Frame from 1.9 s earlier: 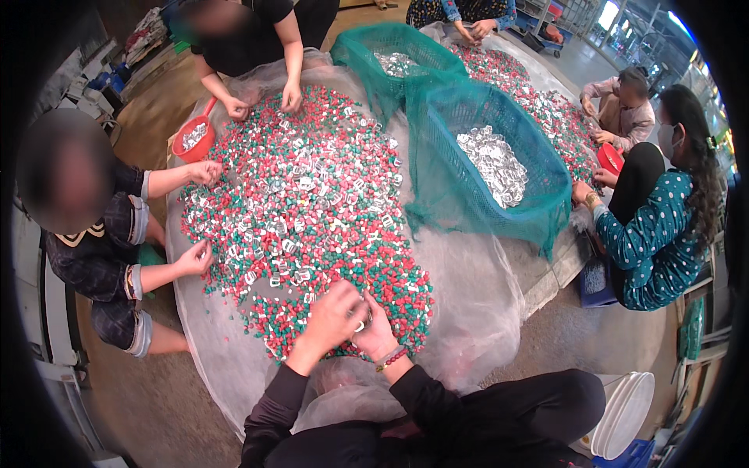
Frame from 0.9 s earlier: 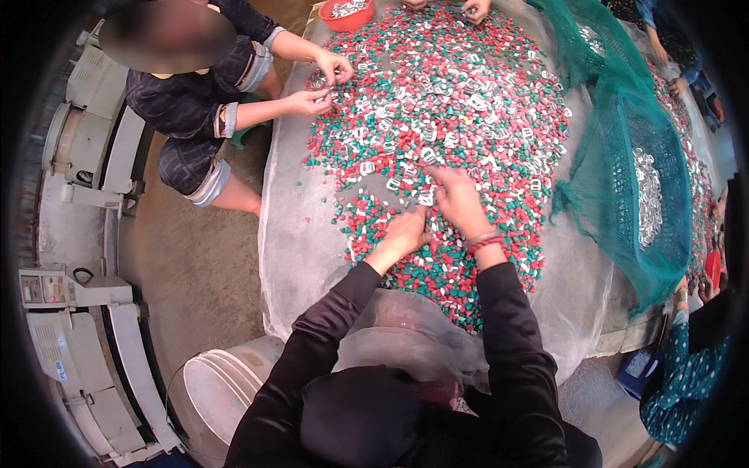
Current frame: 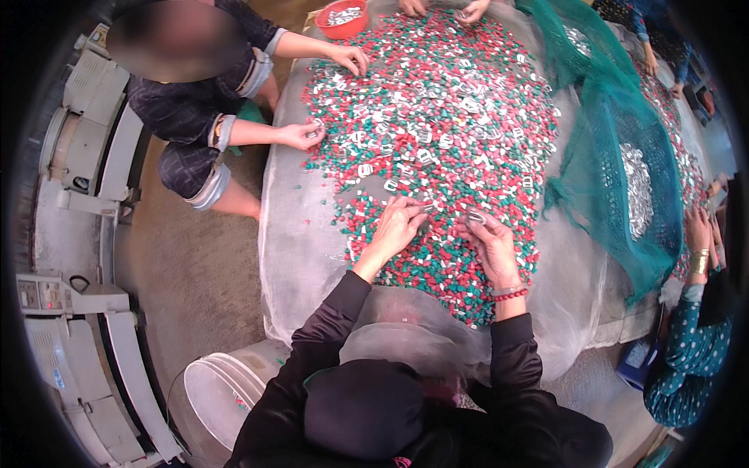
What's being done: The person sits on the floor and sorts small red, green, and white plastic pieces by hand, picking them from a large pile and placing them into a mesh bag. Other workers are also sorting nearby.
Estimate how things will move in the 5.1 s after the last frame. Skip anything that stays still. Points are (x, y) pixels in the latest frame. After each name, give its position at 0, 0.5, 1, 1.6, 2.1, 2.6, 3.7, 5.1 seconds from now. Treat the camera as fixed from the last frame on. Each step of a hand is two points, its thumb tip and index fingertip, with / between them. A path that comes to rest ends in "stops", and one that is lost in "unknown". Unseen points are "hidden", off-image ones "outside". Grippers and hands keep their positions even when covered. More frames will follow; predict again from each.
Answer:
handful of silver metal buckles: (475, 218) (509, 197) hidden hidden (446, 232) (456, 236) (483, 177) (501, 262)
left hand: (423, 217)/(423, 210) (381, 170)/(381, 176) (417, 206)/(402, 204) (405, 203)/(399, 214) (427, 197)/(414, 189) (409, 203)/(402, 209) (425, 180)/(424, 182) (520, 277)/(521, 268)
right hand: (474, 223)/(468, 209) (509, 171)/(506, 184) (470, 207)/(466, 179) (463, 205)/(463, 200) (450, 226)/(451, 224) (461, 231)/(460, 222) (478, 179)/(488, 171) (527, 252)/(517, 241)

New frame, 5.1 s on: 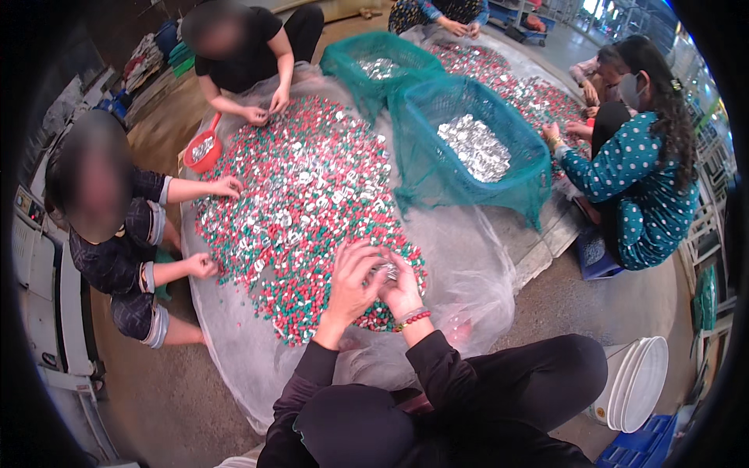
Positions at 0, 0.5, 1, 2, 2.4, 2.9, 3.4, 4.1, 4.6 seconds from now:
handful of silver metal buckles: (387, 273) (484, 155) hidden hidden hidden hidden hidden hidden hidden
left hand: (382, 268)/(379, 261) (274, 274)/(266, 253) (273, 171)/(273, 164) (294, 221)/(292, 213) (319, 177)/(319, 170) (263, 247)/(242, 230) (307, 266)/(309, 234) (333, 257)/(334, 236) (349, 244)/(351, 244)
right hand: (398, 251)/(385, 249) (493, 132)/(497, 130) (356, 113)/(356, 100) (469, 151)/(469, 150) (443, 94)/(449, 98) (368, 197)/(369, 169) (357, 251)/(336, 229) (368, 241)/(361, 227) (384, 235)/(374, 233)

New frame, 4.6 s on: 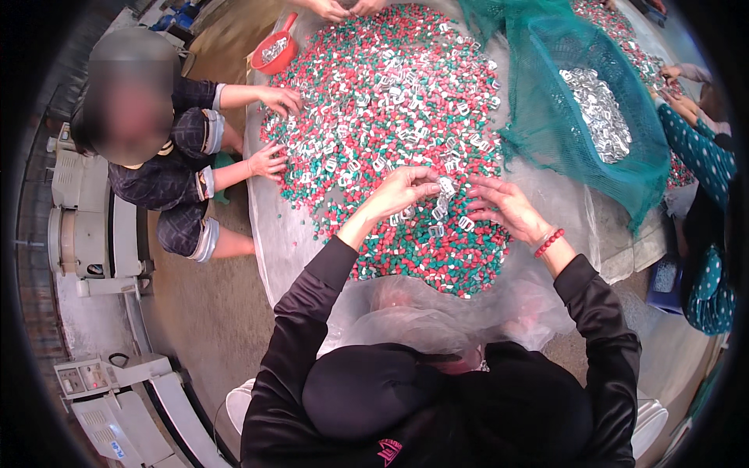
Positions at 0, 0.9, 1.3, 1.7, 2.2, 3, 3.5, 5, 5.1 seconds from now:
handful of silver metal buckles: (466, 222) (469, 202) (476, 203) (481, 213) (483, 208) (472, 197) (474, 213) (449, 206) (451, 209)
small bunch of silver metal buckles: (445, 187) (435, 174) (417, 188) (435, 185) (440, 206) (416, 194) hidden hidden hidden
left hand: (437, 187)/(440, 186) (425, 175)/(426, 167) (419, 186)/(426, 177) (449, 190)/(450, 185) (441, 206)/(443, 204) (417, 172)/(427, 186) (462, 215)/(459, 206) (444, 195)/(444, 196) (442, 192)/(444, 197)
right hand: (482, 188)/(470, 180) (455, 182)/(452, 181) (466, 179)/(462, 180) (468, 189)/(463, 192) (475, 184)/(468, 185) (480, 192)/(467, 183) (482, 207)/(472, 207) (467, 201)/(454, 194) (461, 202)/(455, 200)

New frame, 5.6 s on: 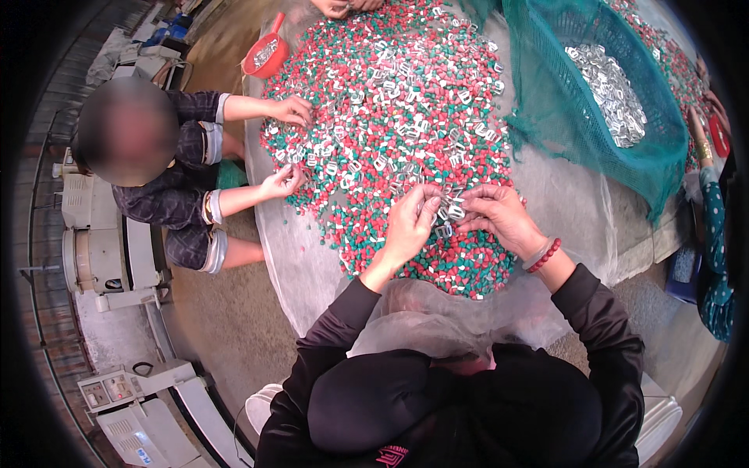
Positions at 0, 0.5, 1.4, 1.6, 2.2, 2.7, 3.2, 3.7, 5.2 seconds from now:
handful of silver metal buckles: (454, 211) (471, 219) (477, 220) (480, 219) (490, 215) (455, 192) (476, 207) (482, 215) (464, 188)
small bunch of silver metal buckles: hidden (438, 219) (445, 209) (434, 199) (403, 171) (417, 188) (398, 197) (413, 178) (422, 193)
left hand: (437, 198)/(437, 195) (438, 198)/(446, 198) (439, 195)/(435, 204) (451, 211)/(443, 203) (421, 177)/(413, 173) (412, 188)/(406, 183) (397, 181)/(408, 185) (422, 186)/(412, 183) (448, 193)/(442, 176)
right hand: (467, 200)/(461, 199) (476, 199)/(463, 200) (481, 213)/(489, 209) (471, 226)/(478, 212) (482, 195)/(483, 207) (454, 196)/(454, 183) (467, 186)/(452, 183) (471, 186)/(470, 206) (465, 189)/(463, 185)

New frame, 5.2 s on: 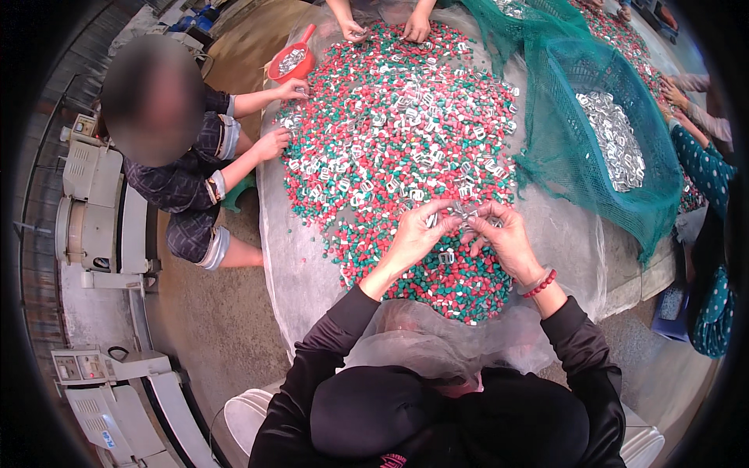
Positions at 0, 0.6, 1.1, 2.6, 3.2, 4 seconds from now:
handful of silver metal buckles: (473, 218) (474, 203) (480, 219) (494, 238) (490, 243) (507, 234)
small bunch of silver metal buckles: (433, 219) (425, 214) (450, 230) (444, 225) (435, 225) (411, 221)
left hand: (457, 221)/(453, 205) (438, 210)/(439, 191) (458, 232)/(463, 211) (454, 222)/(451, 217) (455, 225)/(454, 222) (414, 205)/(424, 208)
right hand: (474, 219)/(471, 215) (484, 209)/(479, 209) (485, 210)/(480, 209) (493, 221)/(482, 214) (480, 227)/(473, 225) (512, 214)/(502, 220)

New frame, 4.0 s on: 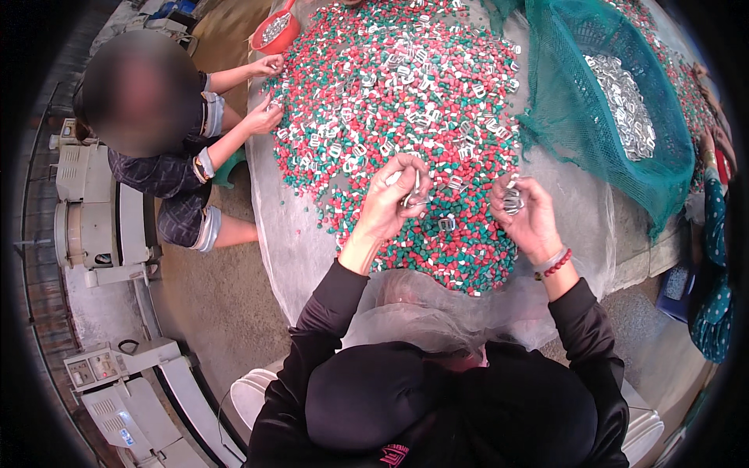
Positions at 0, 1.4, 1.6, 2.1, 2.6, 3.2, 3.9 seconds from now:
handful of silver metal buckles: (513, 200) (483, 202) (488, 204) (474, 235) (572, 159) (602, 72) hidden
small bunch of silver metal buckles: (405, 187) (407, 199) (413, 193) (427, 211) hidden hidden hidden
left hand: (408, 169)/(419, 172) (415, 204)/(410, 195) (420, 195)/(411, 200) (434, 195)/(446, 194) (402, 203)/(400, 188) (374, 181)/(380, 165) (390, 195)/(397, 197)
right hand: (518, 178)/(507, 185) (486, 196)/(475, 185) (489, 192)/(480, 187) (485, 195)/(450, 205) (592, 129)/(575, 123) (632, 91)/(619, 72) (419, 184)/(411, 176)

